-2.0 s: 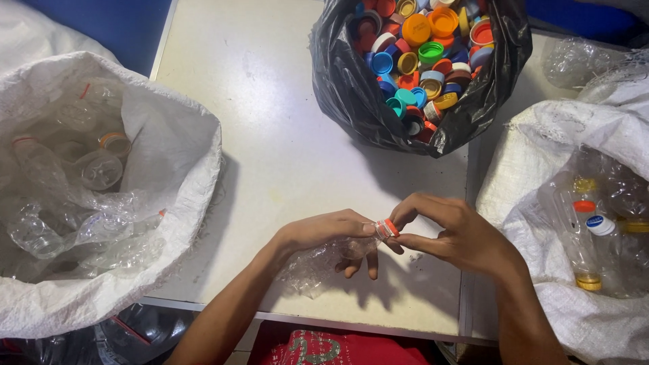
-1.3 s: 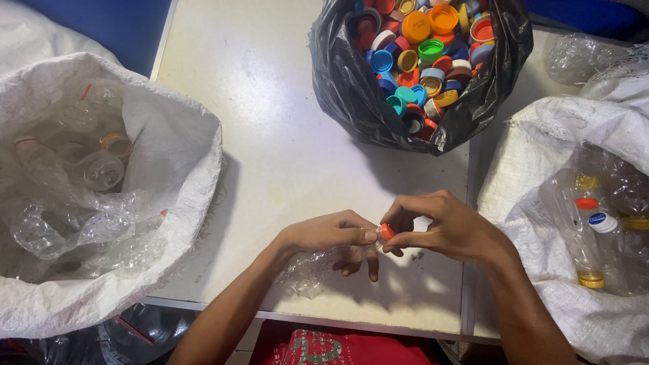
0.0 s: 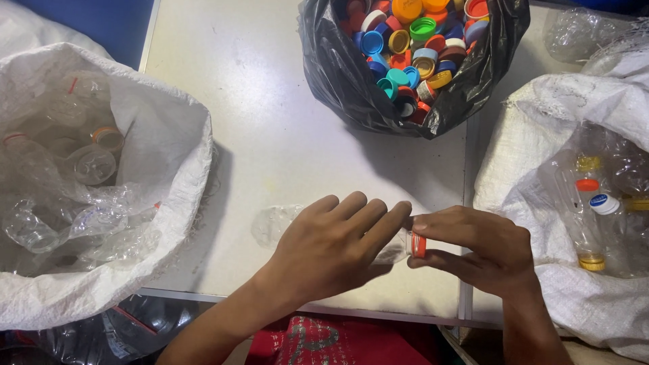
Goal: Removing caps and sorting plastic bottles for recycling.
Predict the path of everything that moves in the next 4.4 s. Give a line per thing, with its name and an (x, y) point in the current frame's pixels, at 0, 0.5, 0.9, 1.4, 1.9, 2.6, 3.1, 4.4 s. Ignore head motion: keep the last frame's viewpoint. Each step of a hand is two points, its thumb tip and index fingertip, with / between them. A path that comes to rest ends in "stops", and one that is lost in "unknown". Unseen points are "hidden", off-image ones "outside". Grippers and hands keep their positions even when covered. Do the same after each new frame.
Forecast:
clear crumpled plastic bottle: (333, 233) (366, 237) (376, 272) (372, 264) (378, 264) (369, 246) (360, 240) (387, 217)
orange-red bottle cap: (419, 244) (444, 264) (469, 257) (450, 242) (433, 238) (435, 248) (405, 250) (408, 215)
left hand: (393, 264)/(398, 208) (414, 278)/(422, 229) (396, 306)/(406, 269) (380, 293)/(387, 253) (400, 308)/(392, 268) (401, 278)/(394, 227) (403, 283)/(392, 221) (427, 244)/(400, 153)
right hand: (414, 260)/(420, 224) (433, 272)/(452, 236) (456, 265)/(479, 231) (442, 251)/(462, 217) (430, 249)/(442, 215) (433, 256)/(441, 222) (418, 272)/(404, 235) (452, 237)/(418, 195)

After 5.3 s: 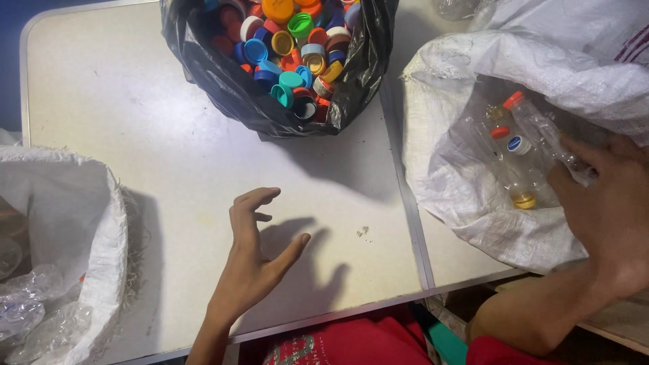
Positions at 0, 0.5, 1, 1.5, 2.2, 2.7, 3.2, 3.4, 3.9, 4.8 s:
slim clear bottle with red neck ring: outside outside outside outside outside (265, 147) (258, 215) (251, 231) (263, 224) (239, 277)
left hand: (307, 240)/(273, 190) (294, 237)/(277, 214) (287, 186)/(276, 182) (276, 179)/(270, 176) (274, 180)/(264, 175) (180, 178)/(218, 158) (243, 187)/(243, 194) (225, 203)/(232, 211) (258, 228)/(228, 182) (168, 236)/(169, 274)

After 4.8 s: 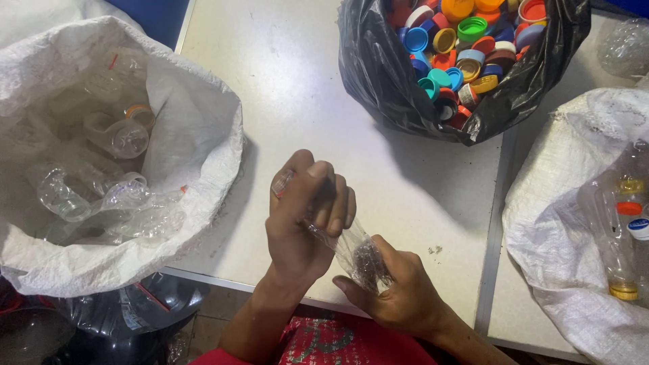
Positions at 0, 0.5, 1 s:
slim clear bottle with red neck ring: (335, 233) (373, 208) (373, 215)
left hand: (320, 170)/(303, 203) (351, 223)/(389, 178) (360, 183)/(393, 185)
right hand: (339, 290)/(350, 268) (380, 259)/(364, 266) (420, 236)/(441, 181)

